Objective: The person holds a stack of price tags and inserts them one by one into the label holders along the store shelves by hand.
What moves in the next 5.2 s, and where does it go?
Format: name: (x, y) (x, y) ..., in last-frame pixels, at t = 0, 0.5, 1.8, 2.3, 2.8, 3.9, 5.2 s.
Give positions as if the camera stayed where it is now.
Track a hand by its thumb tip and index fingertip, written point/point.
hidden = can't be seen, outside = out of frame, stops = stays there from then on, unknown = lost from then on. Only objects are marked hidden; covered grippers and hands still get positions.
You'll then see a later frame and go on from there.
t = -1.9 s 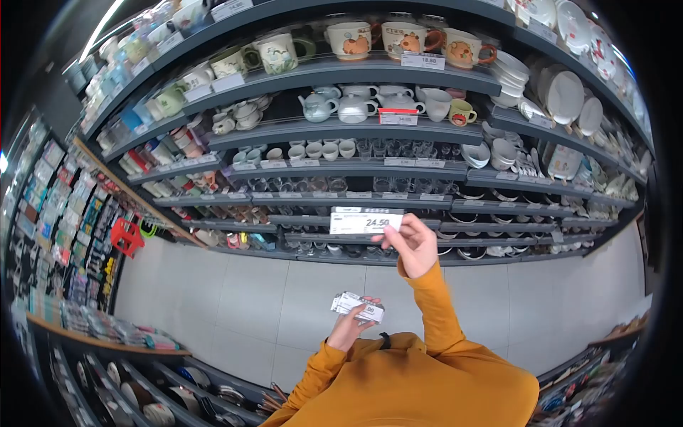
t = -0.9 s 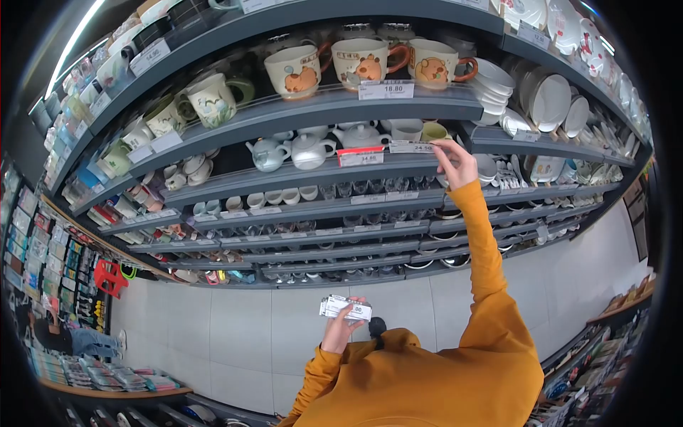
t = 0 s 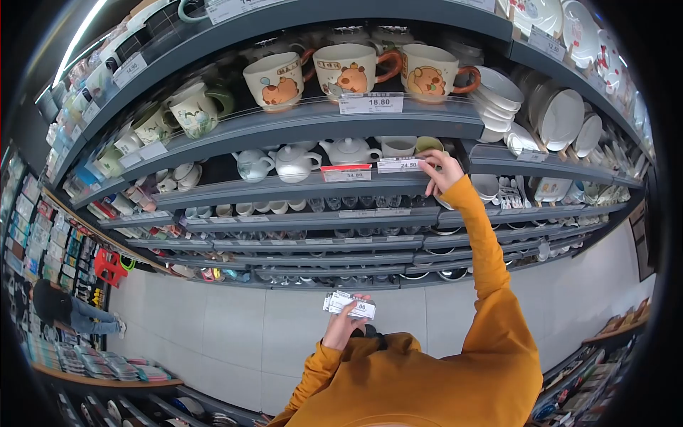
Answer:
stack of price tags: (349, 305) (351, 307) (233, 388) (227, 394) (223, 395) (222, 388) (275, 355)
31.00 price tag: (352, 306) (354, 308) (252, 365) (219, 361) (206, 364) (212, 355) (268, 289)
33.00 price tag: hidden hidden (236, 390) (230, 397) (225, 397) (224, 391) (278, 357)
left hand: (355, 304)/(360, 296) (356, 305)/(364, 296) (236, 388)/(244, 382) (227, 397)/(237, 390) (221, 394)/(232, 390) (221, 389)/(232, 383) (275, 355)/(285, 346)
right hand: (422, 164)/(421, 159) (418, 176)/(415, 167) (250, 380)/(255, 375) (209, 391)/(212, 383) (197, 387)/(200, 382) (203, 374)/(205, 370) (263, 308)/(269, 295)

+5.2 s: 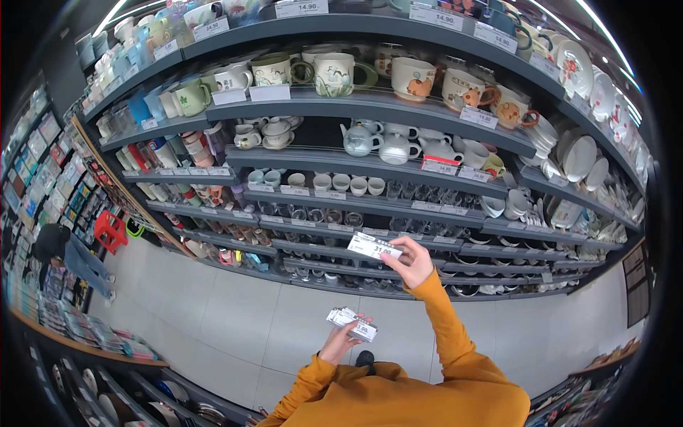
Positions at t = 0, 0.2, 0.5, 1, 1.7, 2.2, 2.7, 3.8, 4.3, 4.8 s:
stack of price tags: (352, 325) (346, 318) (311, 291) (275, 263) (281, 261) (276, 262) (277, 261) (338, 296) (356, 352) (361, 365)
31.00 price tag: (375, 248) (348, 215) (295, 122) (264, 80) (265, 74) (269, 80) (270, 92) stops
33.00 price tag: (355, 327) (351, 320) (314, 291) (279, 264) (283, 262) (278, 263) (279, 262) (345, 295) (386, 333) (416, 336)
35.50 price tag: hidden hidden hidden hidden hidden hidden hidden hidden (358, 354) (363, 367)
left hand: (356, 323)/(363, 316) (349, 317)/(356, 310) (313, 287)/(320, 281) (277, 260)/(285, 254) (281, 257)/(291, 253) (276, 260)/(286, 255) (277, 258)/(287, 255) (347, 294)/(352, 294) (364, 352)/(370, 345) (368, 367)/(375, 359)
right hand: (385, 258)/(389, 247) (364, 219)/(364, 213) (314, 125)/(312, 120) (273, 79)/(276, 75) (273, 73)/(276, 70) (276, 77)/(278, 73) (278, 83)/(272, 80) (361, 302)/(366, 301) (402, 340)/(402, 339) (425, 346)/(434, 333)

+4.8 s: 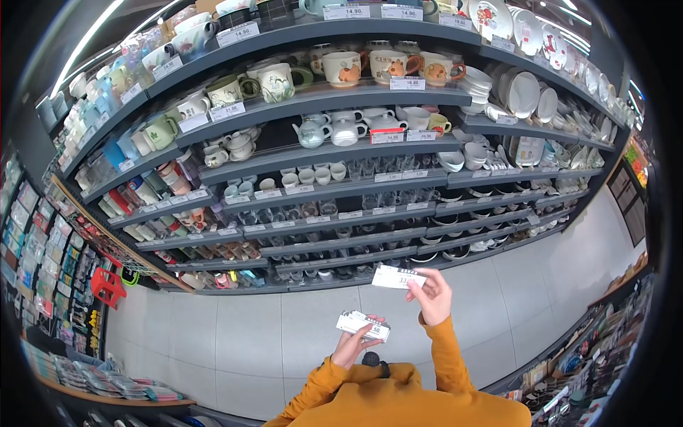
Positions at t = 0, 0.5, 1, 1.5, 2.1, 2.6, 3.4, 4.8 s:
stack of price tags: (363, 327) (346, 336) (352, 328) (363, 324) (335, 323) (249, 331) (170, 317) (121, 259)
33.00 price tag: (399, 279) (401, 240) (408, 233) (420, 232) (373, 241) (258, 262) (162, 261) (132, 206)
35.50 price tag: (365, 328) (349, 337) (354, 330) (366, 325) (338, 324) (251, 333) (172, 316) (122, 260)
left hand: (369, 326)/(374, 318) (351, 334)/(356, 325) (358, 327)/(362, 319) (369, 323)/(374, 316) (339, 320)/(346, 313) (250, 327)/(261, 322) (169, 313)/(176, 309) (121, 257)/(126, 255)
right hand: (411, 285)/(415, 271) (419, 241)/(416, 230) (423, 237)/(424, 221) (432, 239)/(435, 222) (381, 244)/(382, 229) (255, 266)/(259, 251) (158, 261)/(159, 251) (127, 204)/(130, 203)

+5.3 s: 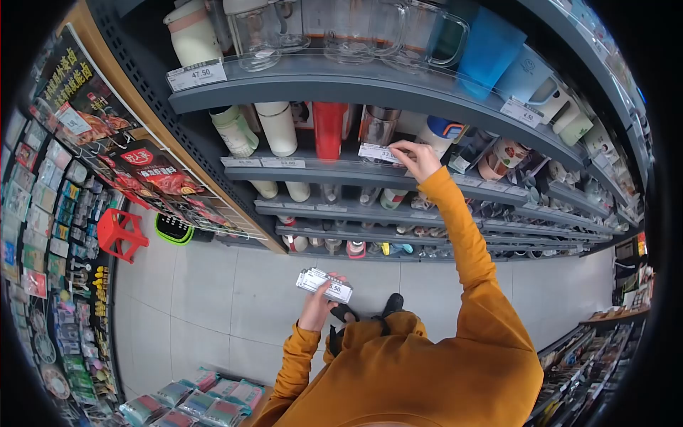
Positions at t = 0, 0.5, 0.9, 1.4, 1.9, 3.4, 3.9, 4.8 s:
stack of price tags: (324, 285) (341, 300) (377, 321) (500, 362) (528, 364) (547, 318) (514, 338) (359, 322)
33.00 price tag: (381, 154) (375, 158) (375, 168) stops
35.50 price tag: (328, 286) (344, 300) (377, 319) (503, 354) (531, 350) (552, 302) (522, 307) (277, 33)
39.50 price tag: hidden hidden hidden hidden (529, 366) (549, 319) (515, 337) (363, 323)
left hand: (328, 283)/(335, 275) (345, 298)/(351, 288) (382, 322)/(383, 303) (510, 359)/(507, 344) (536, 361)/(536, 353) (554, 314)/(552, 304) (520, 336)/(517, 321) (357, 323)/(369, 295)
right hand: (394, 152)/(393, 148) (388, 160)/(388, 157) (415, 211)/(415, 197) (525, 358)/(528, 352) (549, 353)/(547, 350) (562, 309)/(565, 298) (535, 313)/(536, 300) (308, 28)/(310, 23)

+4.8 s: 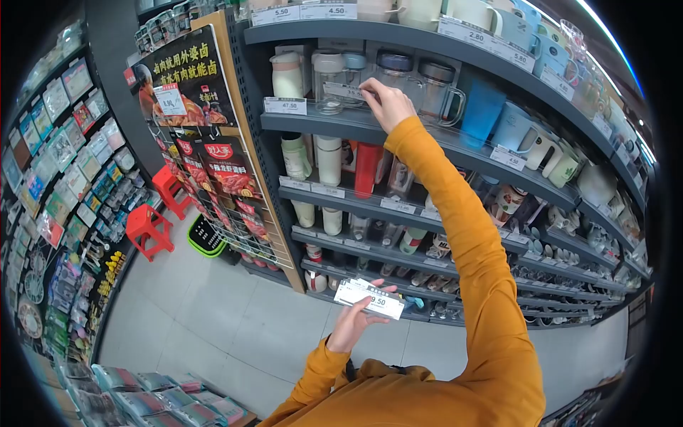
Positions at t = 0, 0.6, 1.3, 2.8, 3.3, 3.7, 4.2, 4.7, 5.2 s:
stack of price tags: (369, 300) (340, 299) (381, 304) (532, 394) (481, 368) (388, 311) (369, 280) (374, 275) (378, 276)
35.50 price tag: (347, 92) (330, 107) stops
39.50 price tag: (372, 301) (346, 302) (386, 299) (527, 378) (496, 338) (404, 255) (384, 249) stops
4.80 price tag: hidden hidden hidden hidden (484, 362) (390, 306) (372, 275) (377, 271) (381, 271)
left hand: (368, 297)/(380, 281) (339, 297)/(352, 282) (388, 300)/(390, 294) (541, 390)/(538, 381) (486, 364)/(485, 358) (391, 306)/(392, 304) (372, 275)/(376, 276) (376, 270)/(379, 271) (380, 273)/(382, 272)
right hand: (365, 93)/(366, 90) (344, 99)/(343, 96) (420, 306)/(423, 301) (551, 386)/(555, 373) (517, 349)/(518, 337) (418, 258)/(420, 256) (396, 248)/(396, 246) stops

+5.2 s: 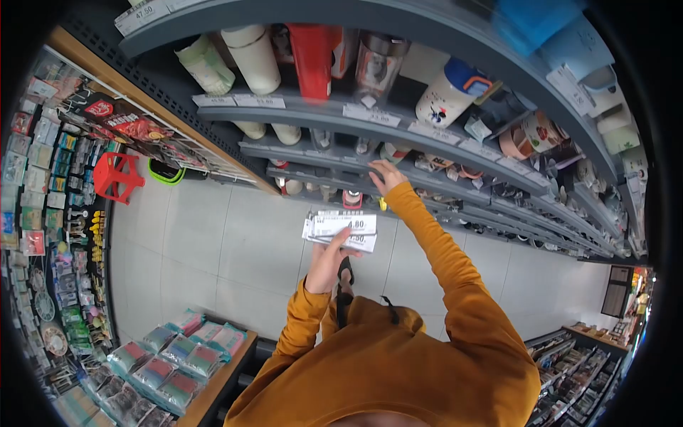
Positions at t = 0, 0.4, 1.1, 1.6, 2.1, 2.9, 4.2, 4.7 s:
stack of price tags: (340, 232) (407, 286) (501, 396) (498, 384) (503, 387) (507, 354) (500, 310) (505, 314)
4.80 price tag: (345, 223) (418, 282) (511, 394) (511, 383) (515, 384) (532, 349) (616, 139) (634, 185)
left hand: (343, 230)/(348, 221) (414, 288)/(419, 273) (506, 397)/(513, 383) (503, 385)/(505, 372) (508, 387)/(507, 381) (515, 354)/(514, 345) (507, 316)/(510, 296) (511, 318)/(509, 311)
right hand: (374, 173)/(372, 166) (461, 250)/(436, 250) (514, 387)/(515, 382) (515, 382)/(514, 379) (515, 382)/(515, 380) (532, 348)/(535, 336) (623, 148)/(618, 134) (625, 227)/(625, 210)

